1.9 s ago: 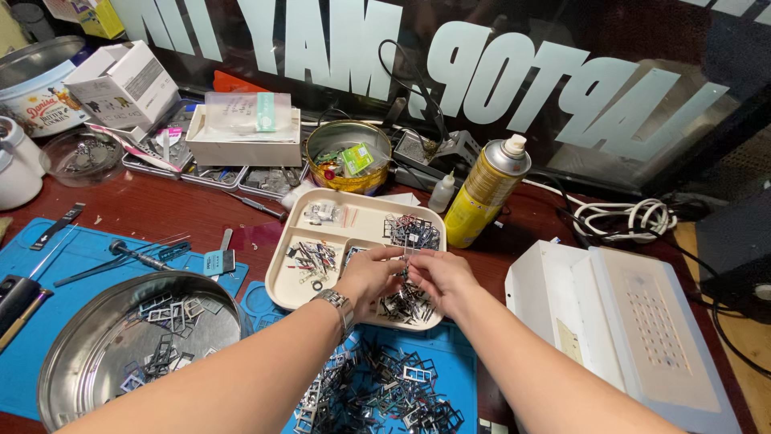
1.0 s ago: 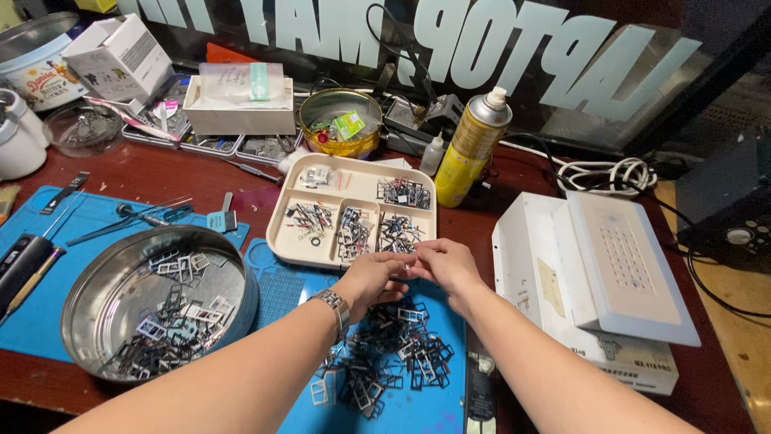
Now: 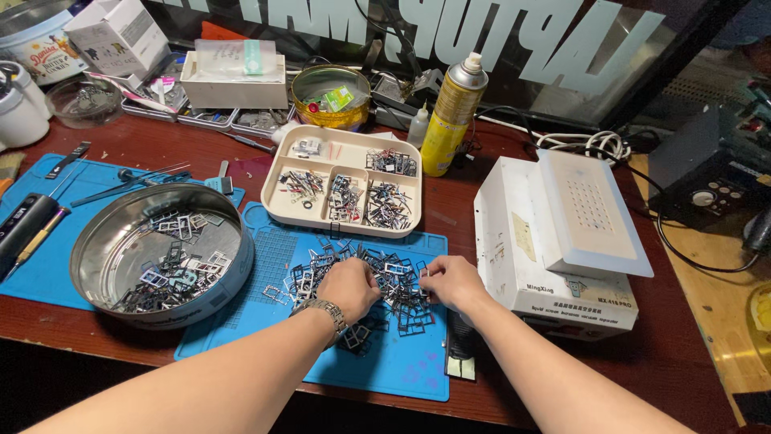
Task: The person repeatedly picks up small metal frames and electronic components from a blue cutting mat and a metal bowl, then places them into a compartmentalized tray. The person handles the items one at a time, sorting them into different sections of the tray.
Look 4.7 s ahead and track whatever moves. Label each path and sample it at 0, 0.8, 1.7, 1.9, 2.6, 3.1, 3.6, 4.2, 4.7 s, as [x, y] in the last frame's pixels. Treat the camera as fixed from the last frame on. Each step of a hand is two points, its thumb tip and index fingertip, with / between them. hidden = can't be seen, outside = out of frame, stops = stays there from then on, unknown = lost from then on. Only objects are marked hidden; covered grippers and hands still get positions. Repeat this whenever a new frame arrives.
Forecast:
left hand: [376, 292]/[371, 291] [368, 288]/[363, 282] [366, 296]/[365, 291] [378, 313]/[372, 304] [378, 307]/[376, 303] [372, 287]/[366, 287] [380, 263]/[382, 266] [385, 251]/[381, 250] [393, 228]/[402, 225]
right hand: [420, 283]/[423, 279] [417, 291]/[430, 289] [393, 322]/[393, 304] [399, 311]/[402, 298] [401, 308]/[405, 299] [401, 307]/[400, 299] [392, 259]/[390, 256] [395, 241]/[389, 247] [421, 215]/[416, 212]

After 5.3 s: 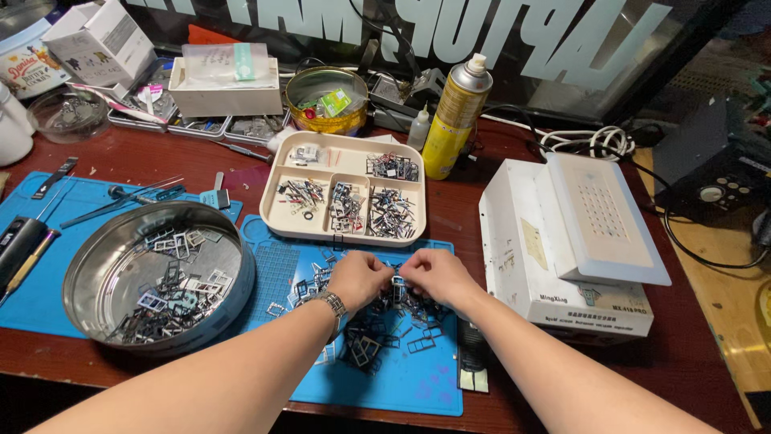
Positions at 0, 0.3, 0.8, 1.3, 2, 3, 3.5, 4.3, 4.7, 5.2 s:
small metal phone component: hidden hidden hidden hidden [398, 278] [405, 223] hidden hidden hidden hidden
silver SIM tray frame: hidden hidden hidden hidden hidden hidden hidden hidden [389, 219] [389, 204]
left hand: [390, 274]/[382, 283] [378, 302]/[377, 298] [376, 315]/[375, 311] [386, 316]/[388, 310] [395, 270]/[393, 275] [396, 220]/[403, 221] [362, 230]/[370, 243] [377, 263]/[378, 273] [381, 219]/[378, 230] [383, 214]/[384, 210]
right hand: [404, 273]/[408, 278] [407, 324]/[405, 308] [406, 303]/[412, 300] [410, 321]/[412, 316] [400, 264]/[401, 264] [417, 204]/[412, 209] [391, 233]/[393, 255] [400, 275]/[403, 268] [395, 221]/[396, 211] [396, 210]/[395, 212]

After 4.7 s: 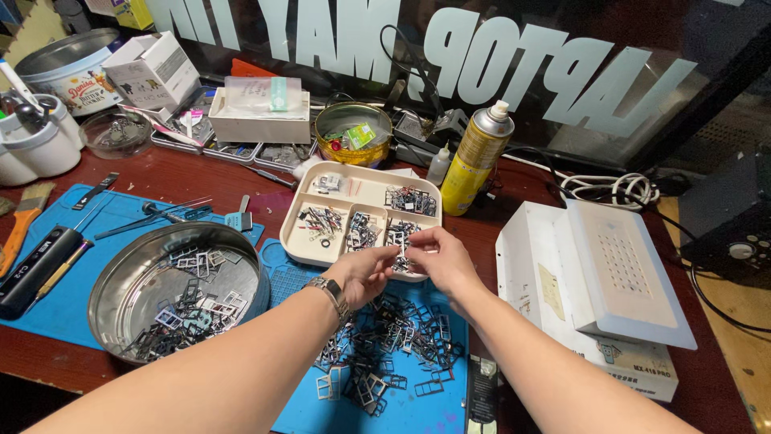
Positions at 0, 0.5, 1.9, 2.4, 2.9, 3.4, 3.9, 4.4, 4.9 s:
silver SIM tray frame: [404, 250] [405, 233] hidden hidden hidden hidden hidden hidden hidden
small metal SIM tray: hidden hidden hidden hidden [426, 313] [423, 285] [411, 270] [414, 225] [418, 233]
left hand: [396, 248]/[392, 259] [398, 243]/[400, 239] [424, 286]/[429, 290] [420, 307]/[420, 312] [419, 305]/[420, 309] [417, 280]/[419, 286] [406, 260]/[405, 264] [406, 236]/[410, 225] [412, 241]/[417, 231]
right hand: [409, 251]/[411, 241] [412, 240]/[410, 241] [443, 289]/[443, 291] [432, 326]/[445, 329] [432, 322]/[440, 326] [433, 280]/[427, 282] [418, 260]/[416, 259] [421, 229]/[424, 224] [424, 226]/[427, 225]

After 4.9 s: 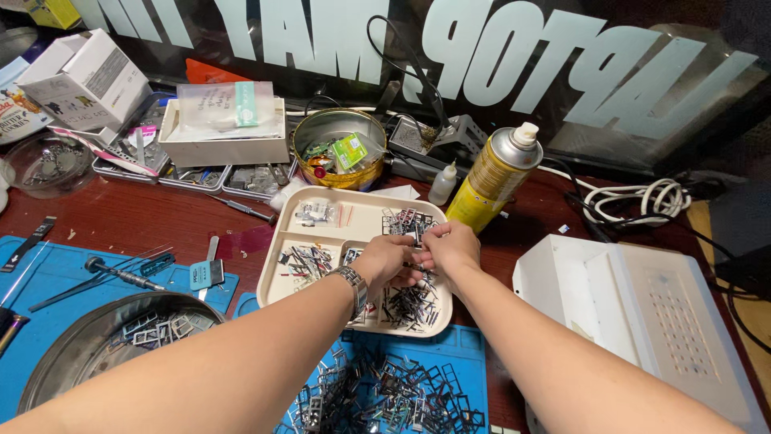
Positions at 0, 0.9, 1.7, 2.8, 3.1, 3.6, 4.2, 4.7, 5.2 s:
small pinkish metal component: hidden hidden [405, 339] [387, 284] [372, 279] [376, 256] hidden hidden hidden
left hand: [413, 255]/[417, 241] [392, 342]/[390, 338] [400, 329]/[398, 331] [376, 280]/[378, 283] [363, 270]/[364, 273] [369, 268]/[376, 257] [382, 300]/[385, 308] [378, 343]/[383, 338] [394, 332]/[390, 331]
right hand: [425, 237]/[428, 235] [422, 353]/[424, 338] [406, 358]/[408, 321] [402, 284]/[398, 281] [390, 273]/[389, 270] [384, 256]/[382, 251] [398, 291]/[397, 296] [395, 376]/[410, 347] [401, 319]/[402, 315]

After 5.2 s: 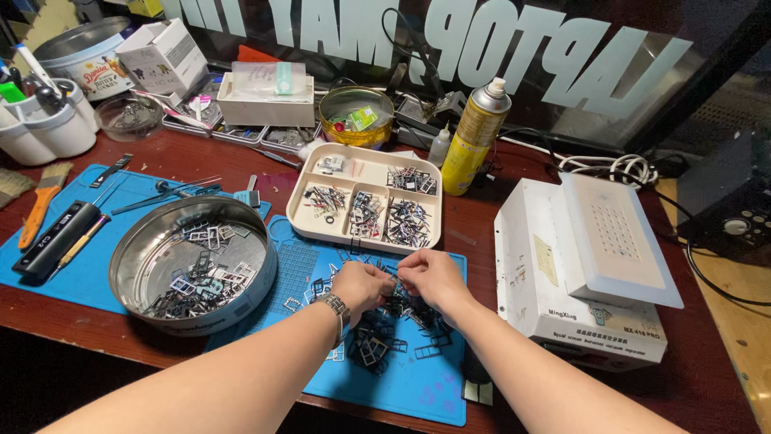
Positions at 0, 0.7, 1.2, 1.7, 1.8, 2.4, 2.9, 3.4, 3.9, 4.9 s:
dark teal SIM tray: [396, 282] [403, 218] [417, 209] [415, 202] hidden hidden hidden hidden hidden hidden
left hand: [394, 287]/[391, 286] [398, 226]/[397, 225] [416, 222]/[416, 215] [416, 225]/[420, 222] [417, 228]/[424, 227] [391, 276]/[390, 280] [380, 294]/[384, 292] [377, 297]/[383, 294] [380, 299]/[388, 295] [403, 273]/[403, 277]
right hand: [400, 272]/[402, 270] [406, 226]/[406, 222] [425, 213]/[426, 209] [425, 211]/[424, 210] [421, 216]/[419, 217] [427, 285]/[428, 285] [410, 297]/[422, 295] [396, 314]/[417, 294] [421, 292]/[431, 280] [406, 281]/[408, 284]

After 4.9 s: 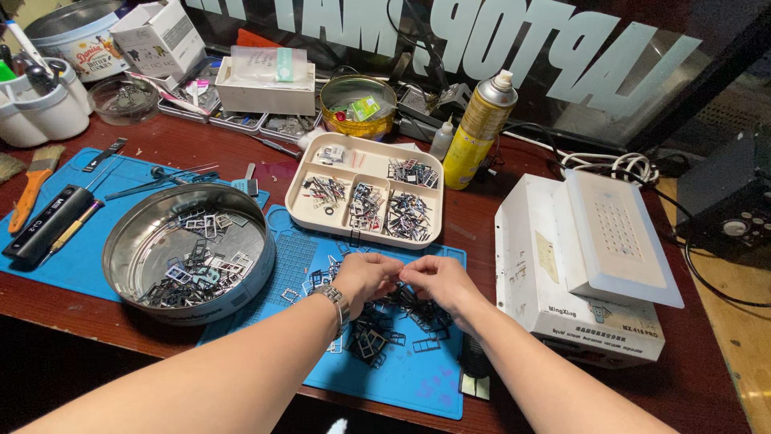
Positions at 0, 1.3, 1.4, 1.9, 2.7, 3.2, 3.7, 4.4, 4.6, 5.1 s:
black SIM tray frame: hidden hidden hidden hidden [391, 302] [380, 259] [400, 226] [417, 200] [417, 199] hidden
left hand: [401, 267]/[400, 270] [393, 229]/[400, 225] [389, 229]/[396, 226] [373, 262]/[375, 266] [381, 300]/[379, 300] [373, 245]/[372, 249] [394, 223]/[396, 221] [413, 208]/[414, 201] [412, 207]/[415, 199] [390, 216]/[395, 215]
right hand: [404, 275]/[406, 277] [430, 224]/[434, 225] [429, 224]/[431, 227] [403, 269]/[409, 270] [396, 311]/[403, 306] [390, 261]/[392, 260] [406, 226]/[414, 216] [424, 198]/[424, 193] [426, 198]/[420, 191] [408, 216]/[407, 214]

